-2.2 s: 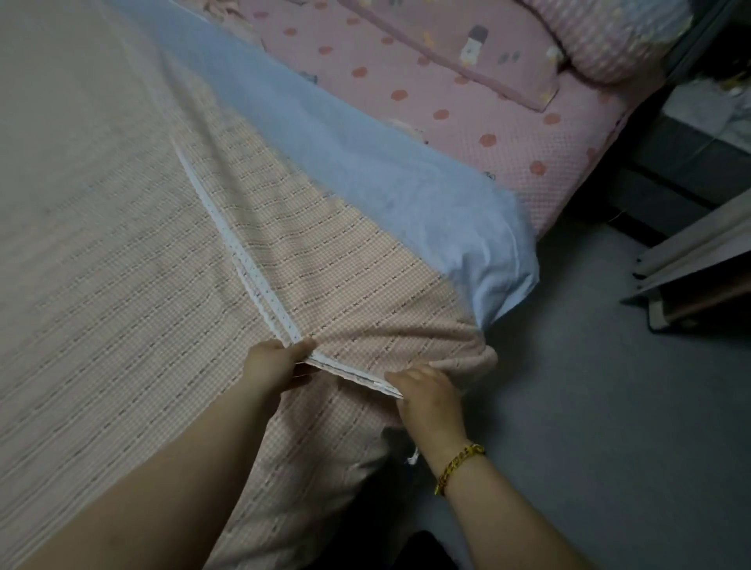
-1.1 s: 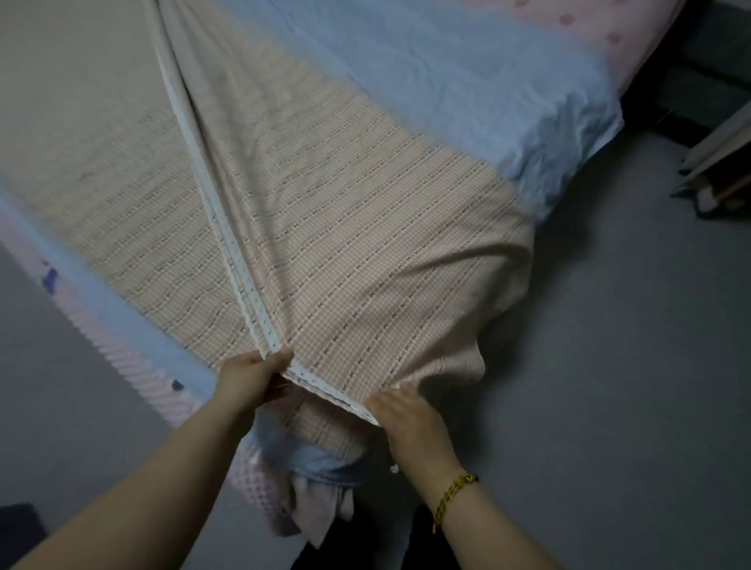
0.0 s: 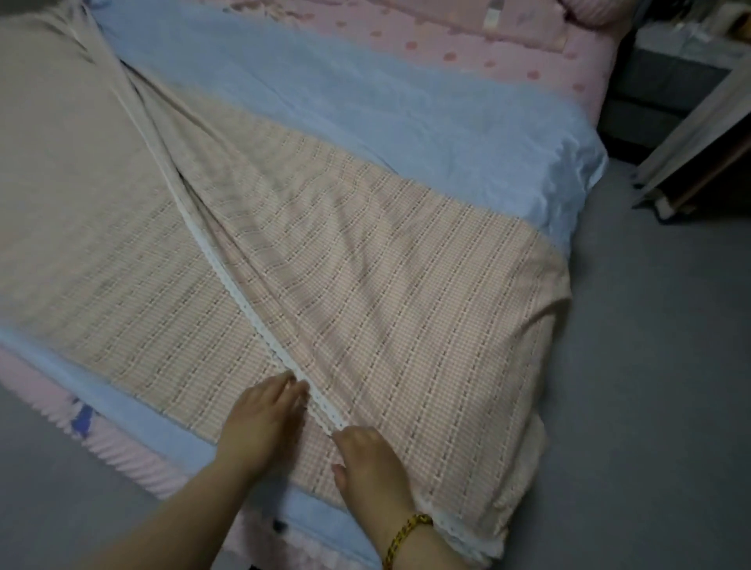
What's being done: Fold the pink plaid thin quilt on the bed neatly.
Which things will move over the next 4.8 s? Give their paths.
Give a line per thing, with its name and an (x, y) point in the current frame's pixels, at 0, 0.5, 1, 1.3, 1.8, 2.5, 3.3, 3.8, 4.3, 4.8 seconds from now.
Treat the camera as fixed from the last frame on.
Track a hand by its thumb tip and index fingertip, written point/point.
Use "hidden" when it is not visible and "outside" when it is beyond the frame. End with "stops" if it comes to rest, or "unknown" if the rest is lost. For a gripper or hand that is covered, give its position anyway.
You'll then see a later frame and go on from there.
pink plaid thin quilt: (270, 253) (275, 261) (217, 257) (193, 257) (179, 227) (102, 202) (47, 176) (3, 152) outside outside
left hand: (309, 395)/(296, 408) (231, 312)/(237, 308) (148, 379)/(159, 380) (142, 414)/(153, 410) (72, 287)/(86, 276) outside/(14, 238) outside/(1, 193) outside outside outside
right hand: (316, 495)/(320, 474) (313, 426)/(307, 411) (299, 448)/(286, 442) (286, 528)/(276, 485) (143, 312)/(150, 304) (65, 287)/(85, 304) outside/(1, 243) outside outside outside

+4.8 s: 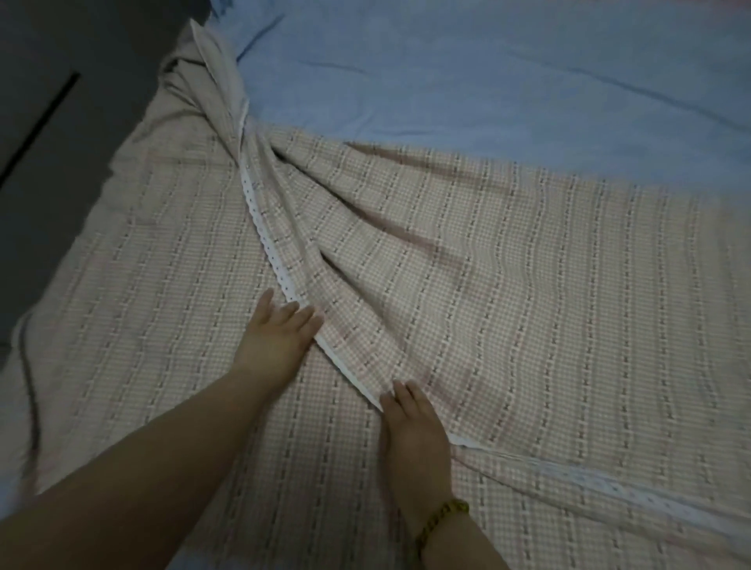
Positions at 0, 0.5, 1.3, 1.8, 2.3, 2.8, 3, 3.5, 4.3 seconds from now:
pink plaid thin quilt: (387, 341) (355, 338) (312, 364) (198, 319) (162, 312) (212, 307) (202, 305) (213, 306) (180, 286)
left hand: (301, 335)/(306, 320) (285, 318)/(291, 310) (171, 436)/(182, 419) outside outside (66, 377)/(90, 366) (67, 380)/(91, 368) (54, 344)/(78, 337) outside
right hand: (391, 423)/(379, 413) (371, 397)/(362, 392) (247, 532)/(252, 513) (127, 367)/(125, 354) (127, 367)/(139, 348) (155, 370)/(174, 318) (116, 348)/(153, 304) (159, 288)/(174, 275) (21, 389)/(26, 394)

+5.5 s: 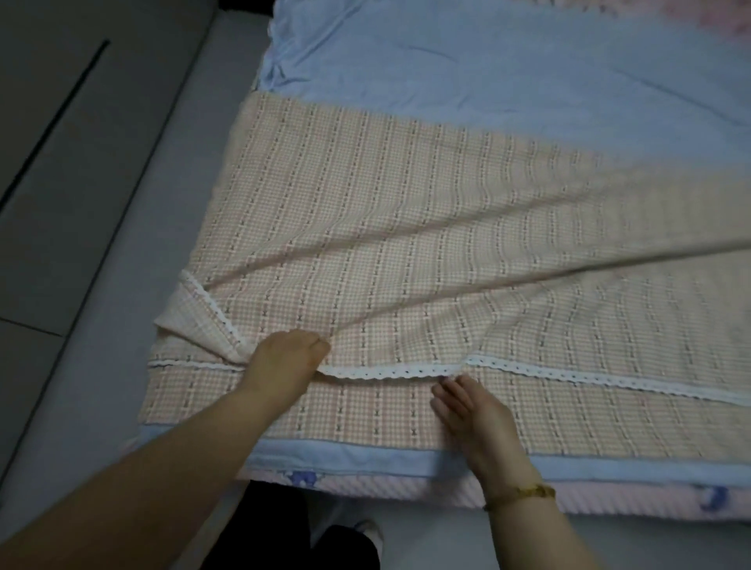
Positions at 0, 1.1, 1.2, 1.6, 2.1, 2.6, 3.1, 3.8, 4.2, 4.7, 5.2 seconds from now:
pink plaid thin quilt: (458, 282) (398, 278) (373, 271) (341, 259) (436, 279) (586, 300) (635, 299) outside outside outside outside
left hand: (297, 392)/(315, 366) (154, 352)/(150, 365) (141, 345)/(132, 359) (116, 396)/(114, 405) (322, 428)/(323, 389) (543, 433)/(526, 394) (575, 460)/(570, 411) outside outside outside outside
right hand: (452, 376)/(440, 376) (245, 404)/(251, 382) (216, 397)/(215, 375) (204, 407)/(207, 405) (351, 431)/(352, 419) (654, 381)/(635, 381) (721, 414)/(729, 404) outside outside outside outside

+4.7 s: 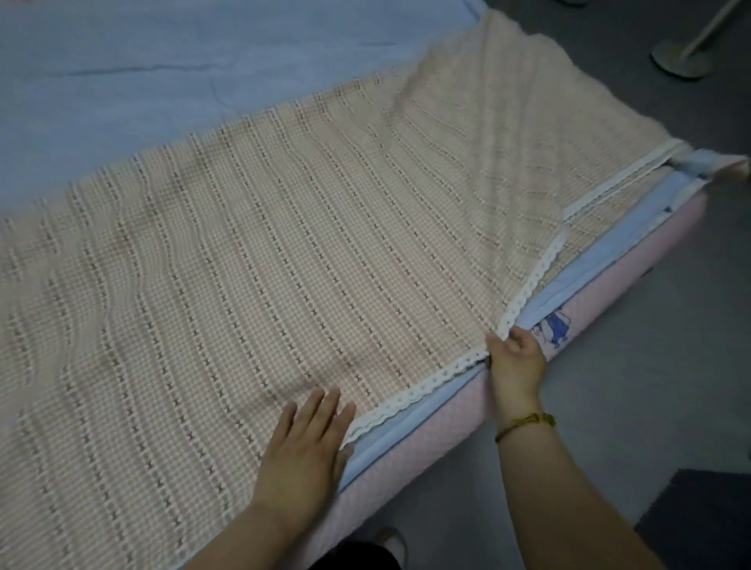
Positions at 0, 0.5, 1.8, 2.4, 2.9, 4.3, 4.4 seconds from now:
pink plaid thin quilt: (299, 270) (411, 219) (529, 132) (594, 109) (555, 102) (533, 68) (545, 66)
left hand: (346, 420)/(341, 414) (505, 307)/(476, 304) (636, 199)/(604, 203) (694, 151)/(658, 153) (669, 120)/(644, 130) (572, 76)/(546, 76) (573, 69)/(551, 97)
right hand: (486, 327)/(495, 315) (584, 229)/(548, 245) (677, 143)/(667, 146) (682, 147)/(677, 143) (658, 155)/(650, 158) (532, 45)/(524, 51) (548, 42)/(549, 47)

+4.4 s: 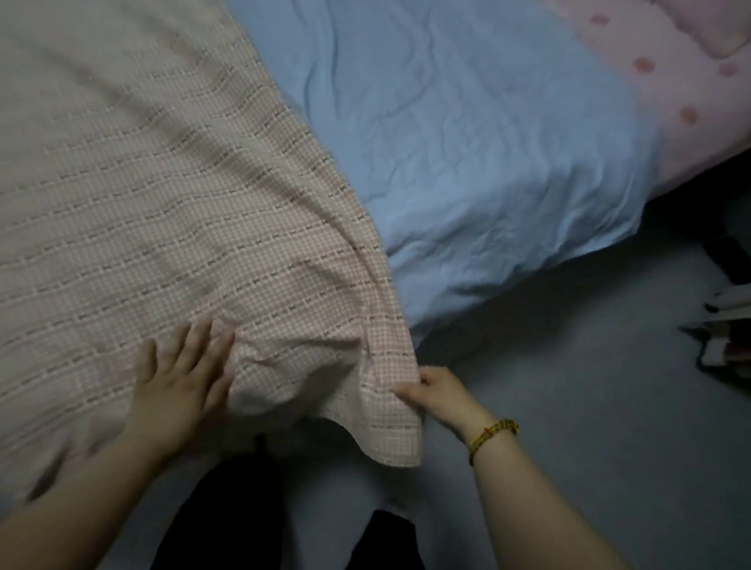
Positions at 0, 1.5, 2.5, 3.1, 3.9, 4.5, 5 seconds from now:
pink plaid thin quilt: (164, 229) outside outside outside outside outside hidden
left hand: (236, 359)/(223, 330) outside outside outside outside outside unknown
right hand: (392, 388)/(385, 391) outside outside outside outside outside (464, 420)/(465, 391)

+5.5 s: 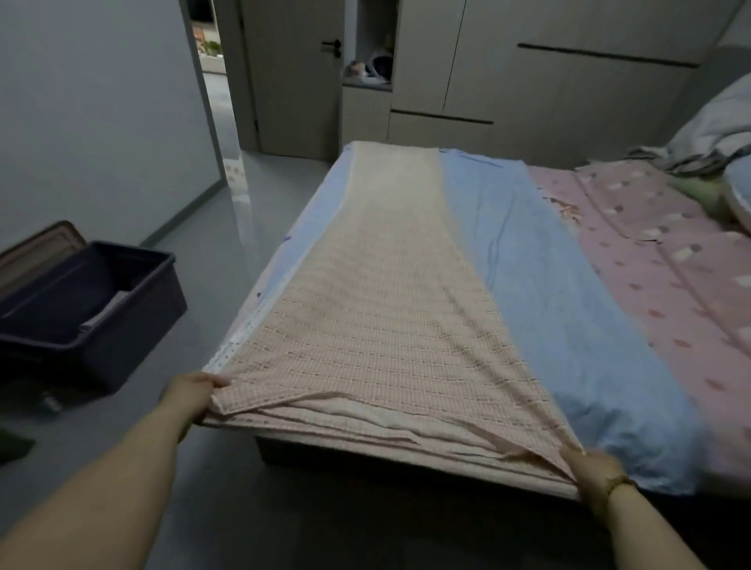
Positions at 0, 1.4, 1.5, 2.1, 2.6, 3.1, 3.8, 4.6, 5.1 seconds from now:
pink plaid thin quilt: (393, 306) (366, 322) (362, 320) (368, 254) (379, 267) (377, 271) (378, 270) (384, 267) (385, 246)
left hand: (213, 388)/(224, 384) (200, 455)/(220, 440) (199, 448)/(218, 433) (259, 320)/(262, 319) (310, 308)/(300, 299) (304, 321)/(280, 311) (276, 348)/(260, 363) (286, 342)/(294, 337) (261, 317)/(259, 317)
right hand: (557, 452)/(563, 464) (515, 495)/(505, 488) (518, 485)/(508, 477) (502, 353)/(497, 342) (446, 329)/(454, 323) (448, 348)/(471, 342) (469, 377)/(464, 370) (481, 378)/(476, 373) (480, 346)/(478, 348)

